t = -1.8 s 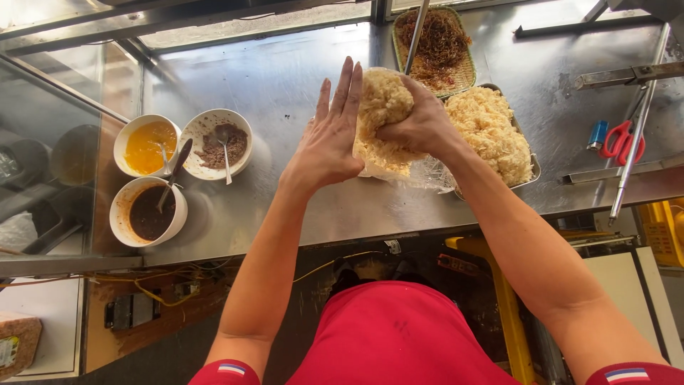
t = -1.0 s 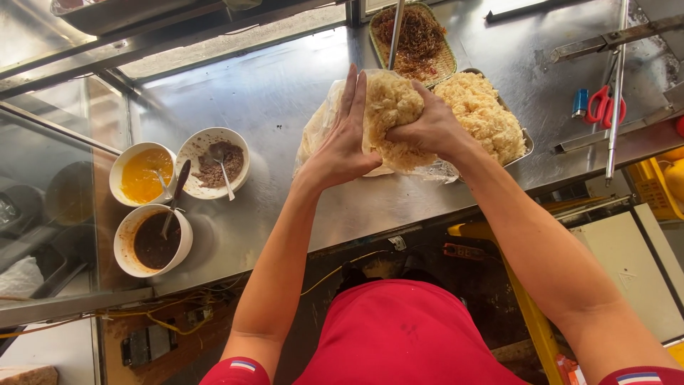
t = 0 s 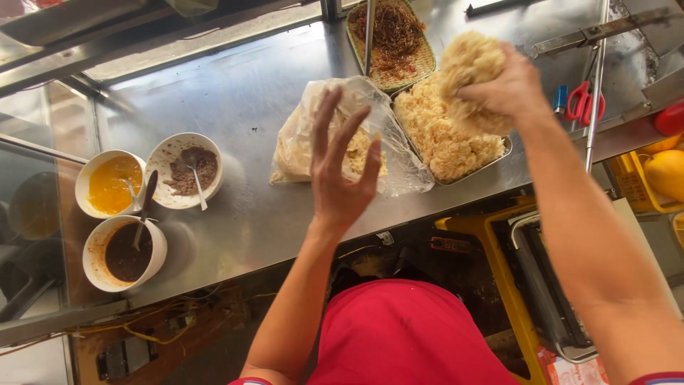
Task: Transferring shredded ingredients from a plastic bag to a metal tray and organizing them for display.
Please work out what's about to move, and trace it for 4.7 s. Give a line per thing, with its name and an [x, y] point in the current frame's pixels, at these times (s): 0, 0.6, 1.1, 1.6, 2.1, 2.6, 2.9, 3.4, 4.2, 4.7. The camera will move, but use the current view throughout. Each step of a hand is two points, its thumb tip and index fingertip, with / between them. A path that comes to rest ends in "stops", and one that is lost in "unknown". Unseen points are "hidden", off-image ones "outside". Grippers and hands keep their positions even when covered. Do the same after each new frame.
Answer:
clump of pale meat floss: [473, 80] [441, 107] [439, 114] [444, 107] hidden hidden hidden hidden hidden hidden
left hand: [380, 142]/[369, 113] [418, 134]/[396, 133] [421, 151]/[400, 150] [437, 143]/[414, 136] [422, 98]/[417, 94] [430, 92]/[425, 84] [427, 78]/[416, 73] [430, 78]/[416, 70] [437, 97]/[410, 96] [443, 47]/[436, 46]
right hand: [454, 93]/[490, 47] [421, 126]/[443, 84] [421, 131]/[442, 96] [420, 128]/[443, 95] [437, 133]/[444, 92] [440, 92]/[436, 74] [435, 86]/[431, 75] [442, 78]/[437, 64] [454, 90]/[451, 65] [489, 64]/[471, 47]

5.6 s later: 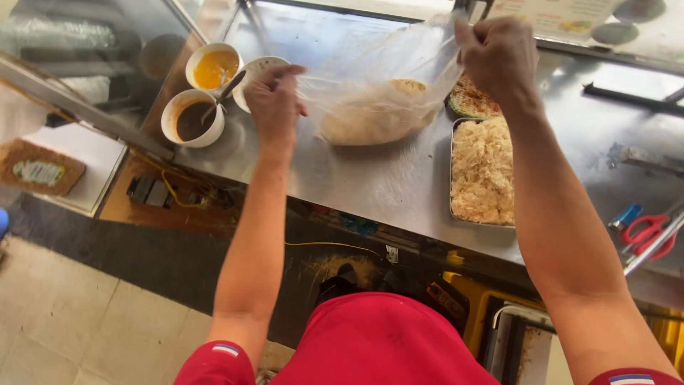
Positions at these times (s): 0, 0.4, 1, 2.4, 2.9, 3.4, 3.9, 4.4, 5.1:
clear plastic bag of meat floss: [374, 102] [354, 125] [347, 137] [327, 125] stops
metal tray of pale meat floss: [487, 171] [487, 171] [487, 171] [487, 171] [487, 171] [487, 171] [492, 163] [518, 142] outside
left hand: [293, 76]/[302, 66] [260, 92]/[268, 79] [253, 114]/[236, 57] [270, 137]/[282, 106] [293, 178]/[299, 156] [416, 197]/[413, 177] [452, 215]/[442, 185] [468, 208]/[457, 171] [159, 110]/[131, 13]
right hand: [460, 30]/[464, 62] [443, 61]/[428, 84] [405, 152]/[405, 156] [370, 91]/[371, 81] [485, 119]/[488, 107] [505, 195]/[504, 183] [529, 210]/[519, 190] [570, 199]/[560, 166] [404, 18]/outside

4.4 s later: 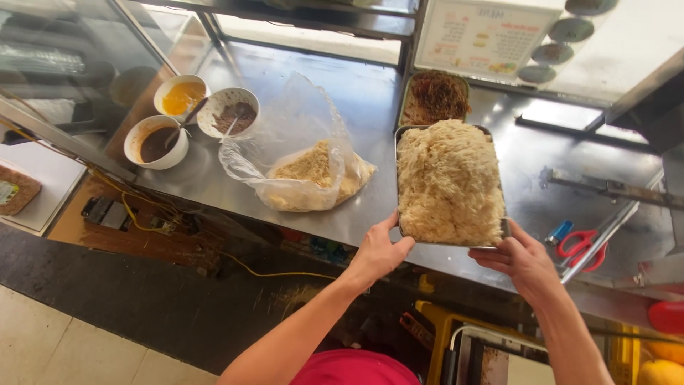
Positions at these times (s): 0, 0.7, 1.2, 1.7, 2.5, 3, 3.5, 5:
metal tray of pale meat floss: [450, 184] [234, 5] outside outside outside outside outside hidden
left hand: [408, 237]/[402, 207] [139, 114]/[136, 51] [8, 26]/outside outside outside outside outside [282, 111]/[273, 107]
right hand: [502, 239]/[495, 212] [342, 76]/[334, 51] [127, 3]/outside outside outside outside outside [330, 122]/[334, 121]

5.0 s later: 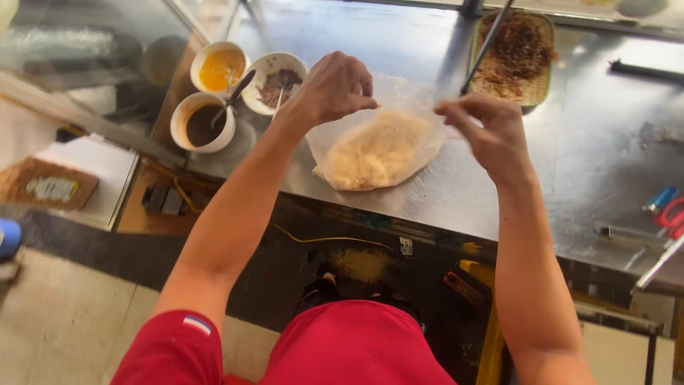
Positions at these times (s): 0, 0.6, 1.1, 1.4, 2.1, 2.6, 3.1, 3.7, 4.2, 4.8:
clear plastic bag of meat floss: [376, 141] [296, 196] [63, 270] outside outside outside outside outside outside outside
left hand: [369, 102]/[359, 100] [295, 149]/[268, 149] [79, 304]/[38, 268] outside outside outside outside outside outside outside
right hand: [440, 119]/[440, 113] [325, 163]/[320, 153] [49, 246]/[65, 259] outside outside outside outside outside outside outside

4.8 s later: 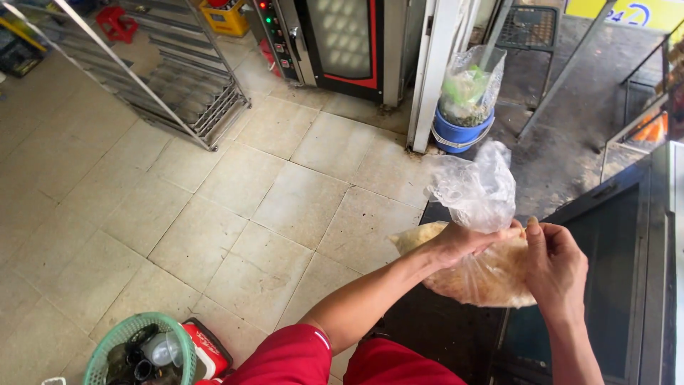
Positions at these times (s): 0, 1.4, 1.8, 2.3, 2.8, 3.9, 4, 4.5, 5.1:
clear plastic bag of meat floss: [476, 255] [486, 222] [594, 252] outside outside outside outside outside outside
thin yellow rubber band: [527, 225] [557, 220] outside outside outside hidden hidden outside outside
left hand: [512, 232]/[514, 224] [538, 210]/[545, 211] [673, 263]/[651, 254] outside outside outside outside outside outside
right hand: [531, 225]/[531, 231] [541, 235]/[551, 198] [678, 294]/outside outside outside outside outside outside outside

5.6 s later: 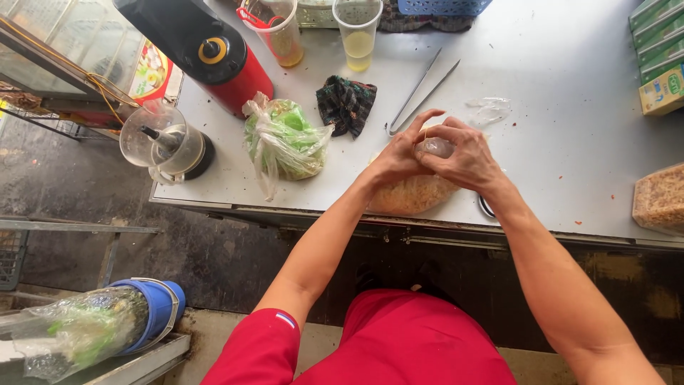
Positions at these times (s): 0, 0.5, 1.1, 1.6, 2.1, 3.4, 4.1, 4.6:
clear plastic bag of meat floss: [417, 180] [417, 176] [399, 176] [395, 180] [403, 173] outside outside outside
thin yellow rubber band: [425, 137] [420, 142] hidden hidden [423, 157] outside hidden hidden
left hand: [443, 173]/[443, 110] [436, 166]/[436, 108] [422, 159]/[425, 142] [418, 168]/[423, 150] [419, 162]/[420, 134] unknown
right hand: [426, 154]/[422, 139] [420, 157]/[434, 134] [420, 162]/[420, 145] [422, 169]/[417, 143] [420, 181]/[427, 171] outside outside outside

